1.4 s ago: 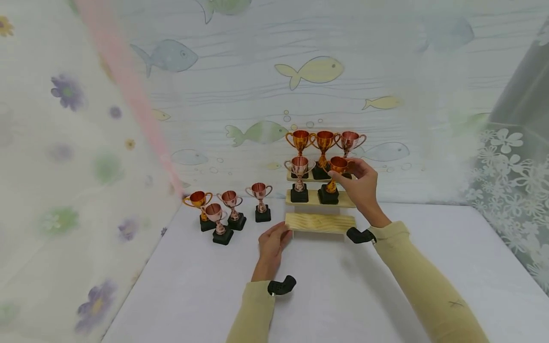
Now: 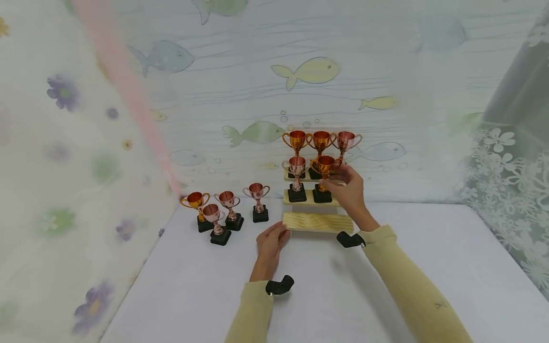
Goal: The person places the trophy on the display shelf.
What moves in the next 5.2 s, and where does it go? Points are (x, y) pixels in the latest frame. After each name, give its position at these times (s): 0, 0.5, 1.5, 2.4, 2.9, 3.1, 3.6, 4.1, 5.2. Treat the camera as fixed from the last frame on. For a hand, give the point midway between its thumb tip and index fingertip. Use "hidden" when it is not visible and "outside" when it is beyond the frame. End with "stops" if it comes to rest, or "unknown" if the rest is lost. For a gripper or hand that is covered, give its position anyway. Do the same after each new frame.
small gold trophy with black base: (324, 179) (334, 172) stops
small rose-pink trophy with black base: (216, 225) (216, 225) (216, 225) (216, 225) (217, 225) (218, 227) (221, 230) (231, 228) (310, 211)
left hand: (282, 223) (281, 223) (238, 239) (206, 221) (209, 216) (212, 218) (218, 221) (228, 215) (308, 198)
right hand: (324, 174) (341, 209) (347, 229) stops

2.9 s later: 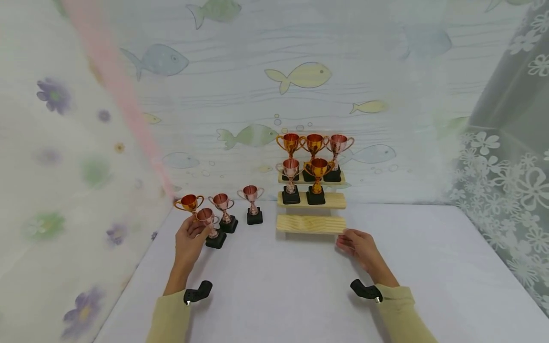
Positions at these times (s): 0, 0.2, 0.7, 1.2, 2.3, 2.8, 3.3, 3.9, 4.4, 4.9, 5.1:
small rose-pink trophy with black base: (211, 228) (212, 230) (215, 233) (225, 230) (303, 213) (337, 193) (345, 189) stops
left hand: (203, 219) (206, 220) (212, 224) (222, 218) (302, 200) (338, 180) (346, 176) (345, 176) (343, 179) stops

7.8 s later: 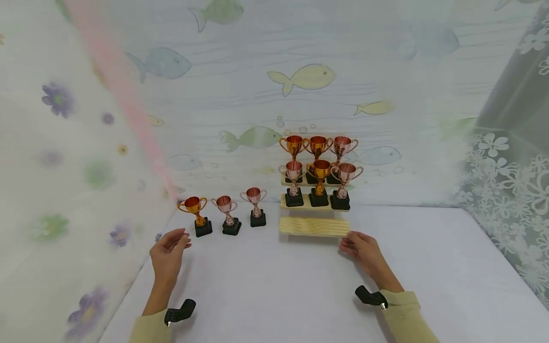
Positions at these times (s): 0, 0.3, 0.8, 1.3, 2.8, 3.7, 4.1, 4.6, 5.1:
small gold trophy with black base: (198, 216) (198, 216) (197, 216) (195, 217) (294, 222) (334, 214) (336, 214) (339, 212) (340, 211)
left hand: (184, 231) (174, 217) (190, 203) (188, 204) (289, 209) (333, 201) (335, 201) (340, 199) (341, 197)

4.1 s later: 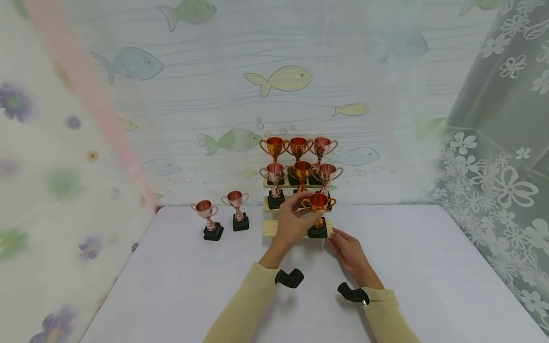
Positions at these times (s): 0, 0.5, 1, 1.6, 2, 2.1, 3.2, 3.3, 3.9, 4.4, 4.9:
left hand: (317, 202) (321, 200) (322, 198) (323, 196) (322, 198) (322, 199) (195, 214) (187, 219) (196, 211) (201, 206) (201, 210)

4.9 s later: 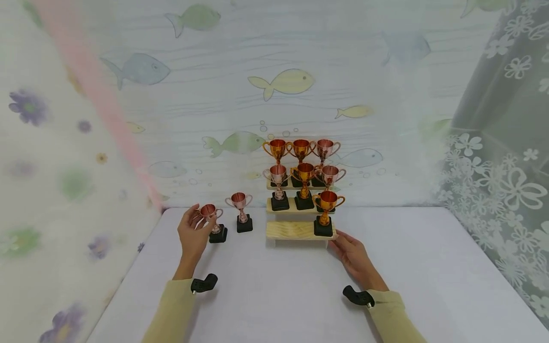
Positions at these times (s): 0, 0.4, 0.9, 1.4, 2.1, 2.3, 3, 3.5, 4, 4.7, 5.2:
small rose-pink trophy with black base: (213, 223) (209, 226) (212, 223) (251, 222) (294, 217) (299, 214) (305, 212) stops
left hand: (206, 211) (203, 213) (205, 209) (246, 209) (293, 203) (299, 200) (304, 198) (304, 196) (303, 196) (266, 202) (240, 211)

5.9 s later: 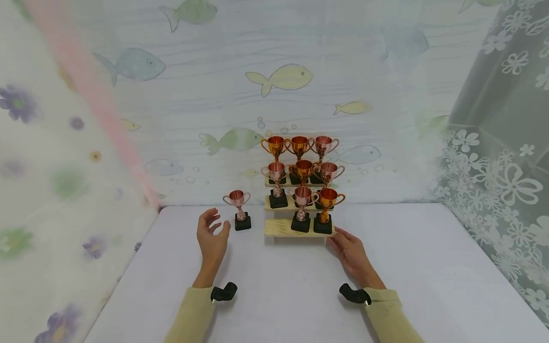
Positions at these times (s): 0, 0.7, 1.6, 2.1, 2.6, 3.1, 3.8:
small rose-pink trophy with black base: (240, 210) (240, 210) (241, 210) (245, 211) (258, 212) (275, 211) (277, 210)
left hand: (219, 215) (231, 202) (238, 199) (242, 200) (255, 198) (273, 197) (276, 197)

